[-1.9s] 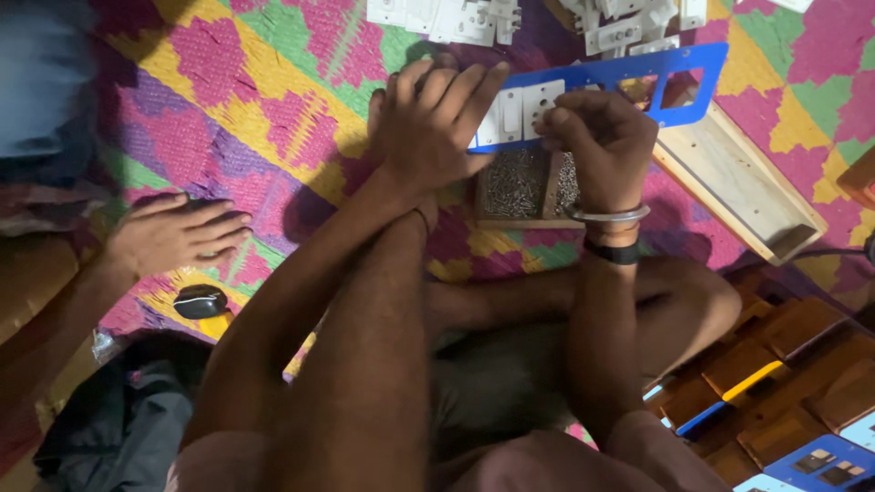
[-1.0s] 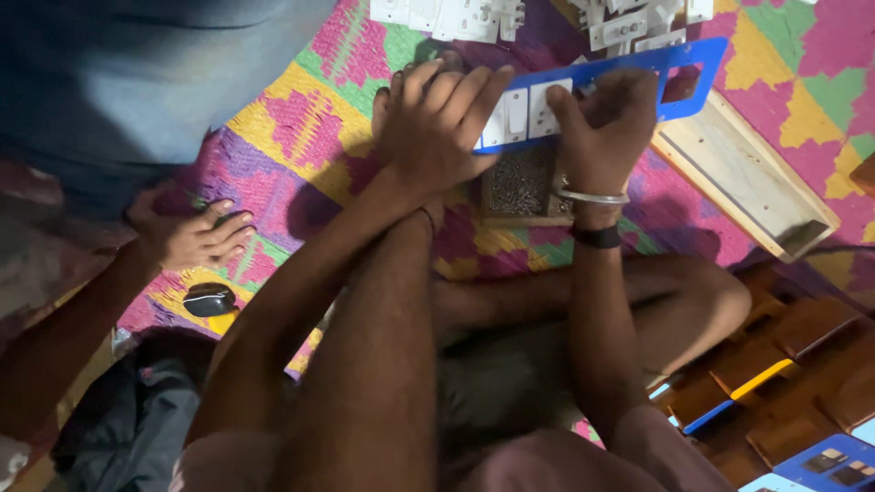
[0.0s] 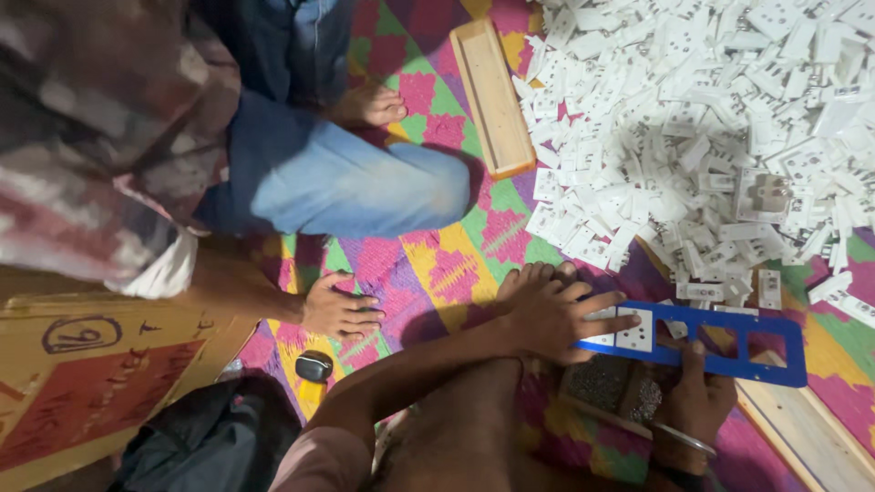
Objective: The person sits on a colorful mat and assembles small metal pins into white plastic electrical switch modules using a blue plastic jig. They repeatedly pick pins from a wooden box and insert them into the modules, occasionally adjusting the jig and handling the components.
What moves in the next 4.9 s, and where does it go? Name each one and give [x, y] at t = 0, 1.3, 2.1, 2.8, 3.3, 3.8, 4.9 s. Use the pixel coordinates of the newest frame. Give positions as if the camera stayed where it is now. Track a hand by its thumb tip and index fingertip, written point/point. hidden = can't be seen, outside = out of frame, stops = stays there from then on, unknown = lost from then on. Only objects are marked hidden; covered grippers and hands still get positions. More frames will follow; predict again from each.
blue switchboard plate with white modules: [656, 332] [663, 351] [665, 347] [665, 346] [668, 344] [663, 341] [660, 343]
left hand: [586, 356]/[636, 323] [584, 378]/[637, 328] [592, 373]/[635, 324] [590, 372]/[634, 324] [595, 371]/[636, 322] stops
right hand: [696, 344]/[686, 337] [705, 363]/[713, 342] [703, 363]/[701, 349] [702, 358]/[699, 345] [707, 362]/[703, 346] [700, 359]/[695, 348] [640, 368]/[648, 352]

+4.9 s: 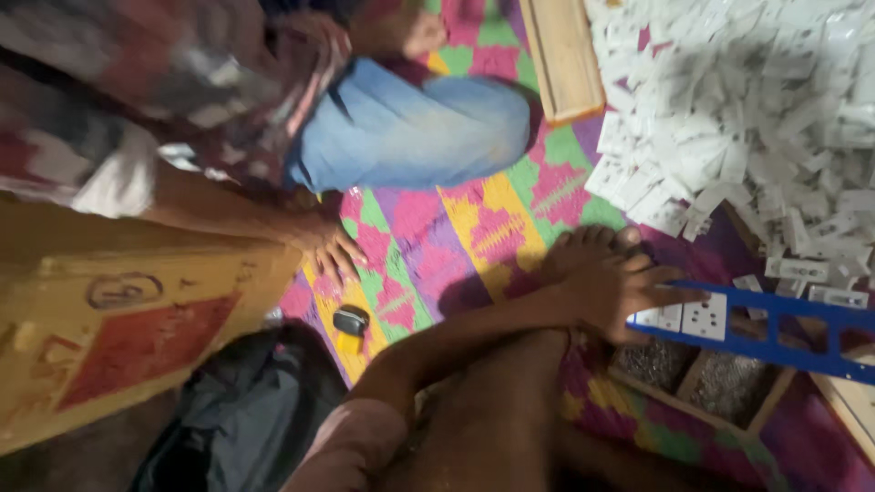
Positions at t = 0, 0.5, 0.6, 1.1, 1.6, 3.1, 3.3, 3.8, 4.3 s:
blue switchboard plate with white modules: [729, 320] [746, 338] [748, 340] [740, 342] [724, 325] stops
left hand: [648, 339]/[706, 295] [655, 361]/[711, 307] [653, 364]/[712, 310] [638, 369]/[697, 311] [646, 342]/[693, 303] stops

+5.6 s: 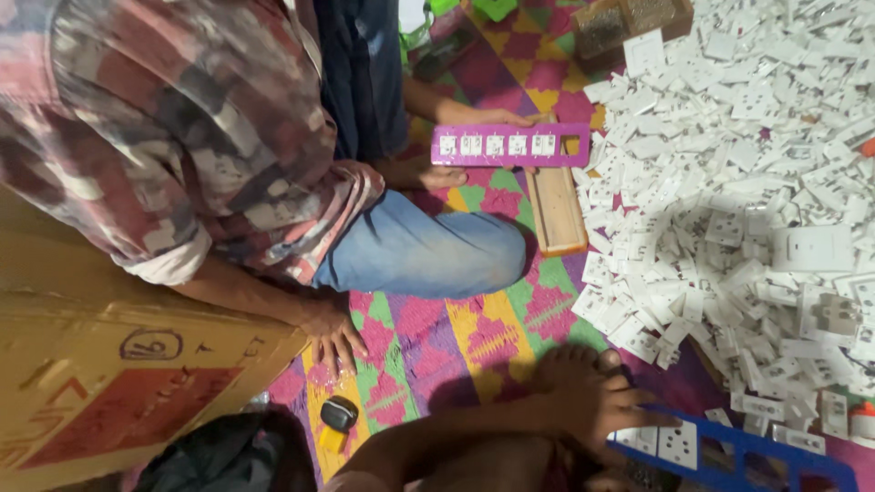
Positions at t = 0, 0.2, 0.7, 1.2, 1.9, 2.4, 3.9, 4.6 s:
blue switchboard plate with white modules: [699, 448] [701, 450] [702, 445] [702, 449] [702, 450] [700, 450] [686, 452] [667, 412]
left hand: [624, 459]/[667, 425] [625, 466]/[669, 428] [624, 467]/[675, 427] [627, 467]/[673, 427] [632, 466]/[678, 424] [624, 462]/[673, 422] [611, 465]/[658, 421] [609, 438]/[622, 360]

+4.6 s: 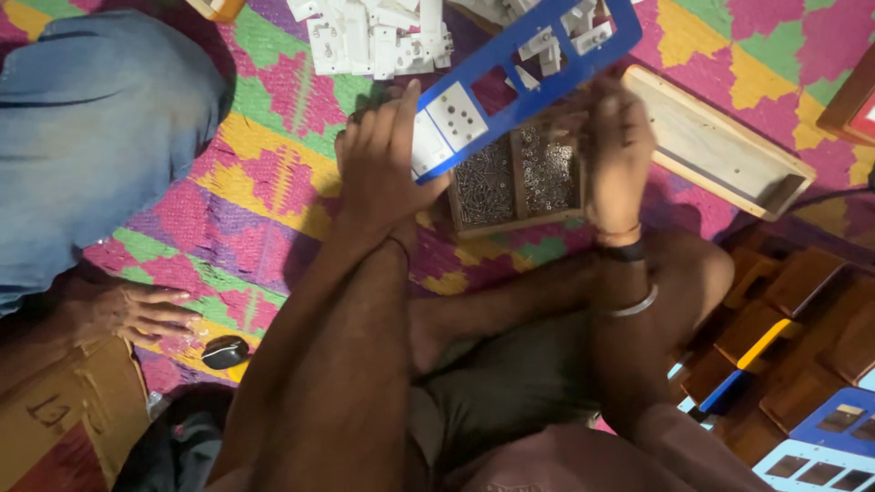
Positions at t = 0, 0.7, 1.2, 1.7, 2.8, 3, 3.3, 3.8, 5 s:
blue switchboard plate with white modules: [481, 102] [494, 107] [502, 58] [508, 55] [523, 56] [520, 56] [519, 56] [501, 66] [495, 68]
left hand: [452, 167]/[414, 83] [447, 187]/[476, 106] [452, 157]/[438, 103] [451, 152]/[442, 106] [447, 143]/[422, 84] [446, 143]/[419, 80] [444, 152]/[418, 83] [440, 158]/[419, 85] [424, 143]/[438, 81]
right hand: [619, 102]/[604, 93] [595, 130]/[589, 128] [532, 176]/[533, 168] [533, 160]/[535, 144] [533, 146]/[535, 138] [533, 141]/[535, 139] [529, 141]/[533, 142] [541, 151]/[542, 143] [499, 109]/[506, 106]

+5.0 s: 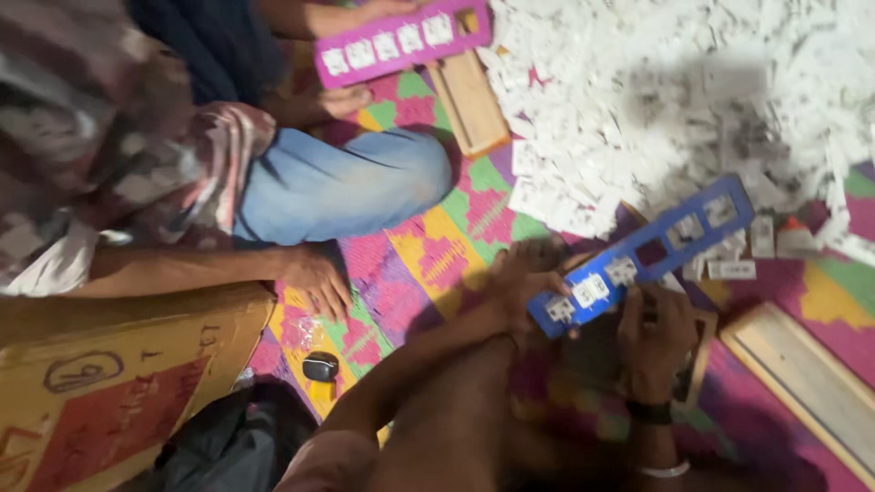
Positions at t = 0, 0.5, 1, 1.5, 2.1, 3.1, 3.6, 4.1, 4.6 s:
blue switchboard plate with white modules: [640, 258] [637, 257] [635, 258] [635, 259] [620, 247] [626, 254] [623, 262] [639, 281] [636, 280]
left hand: [558, 286]/[586, 249] [562, 289]/[585, 253] [562, 290]/[581, 256] [563, 289]/[579, 256] [542, 287]/[580, 280] [539, 278]/[575, 263] [537, 290]/[579, 261] [560, 307]/[600, 273] [562, 305]/[599, 275]
right hand: [632, 288]/[638, 289] [631, 284]/[636, 281] [631, 285]/[638, 281] [629, 286]/[640, 282] [585, 307]/[601, 283] [578, 326]/[612, 286] [639, 363]/[639, 354] stops

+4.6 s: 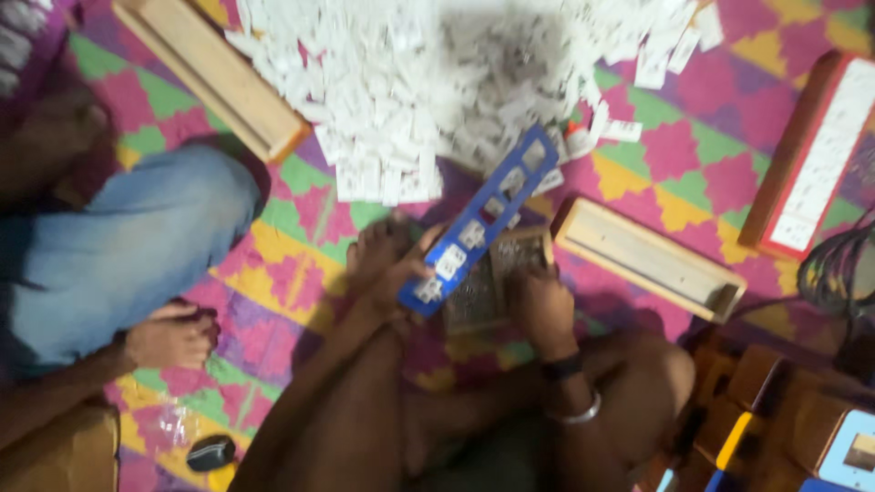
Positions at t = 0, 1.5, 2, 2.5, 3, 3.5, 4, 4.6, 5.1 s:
blue switchboard plate with white modules: [484, 219] [498, 229] [480, 235] [485, 213] [489, 213] [477, 228] [505, 228] [490, 223] [479, 221]
left hand: [431, 269]/[454, 226] [446, 285]/[474, 237] [433, 279]/[421, 233] [422, 241]/[435, 211] [420, 228]/[434, 208] [419, 244]/[423, 211] [452, 299]/[484, 246] [454, 261]/[440, 196] [447, 265]/[424, 196]
right hand: [514, 282]/[515, 282] [490, 248]/[490, 239] [474, 253]/[481, 244] [473, 230]/[481, 234] [473, 227]/[486, 228] [471, 234]/[490, 233] [537, 220]/[530, 221] [552, 233]/[543, 234] [517, 281]/[514, 271]

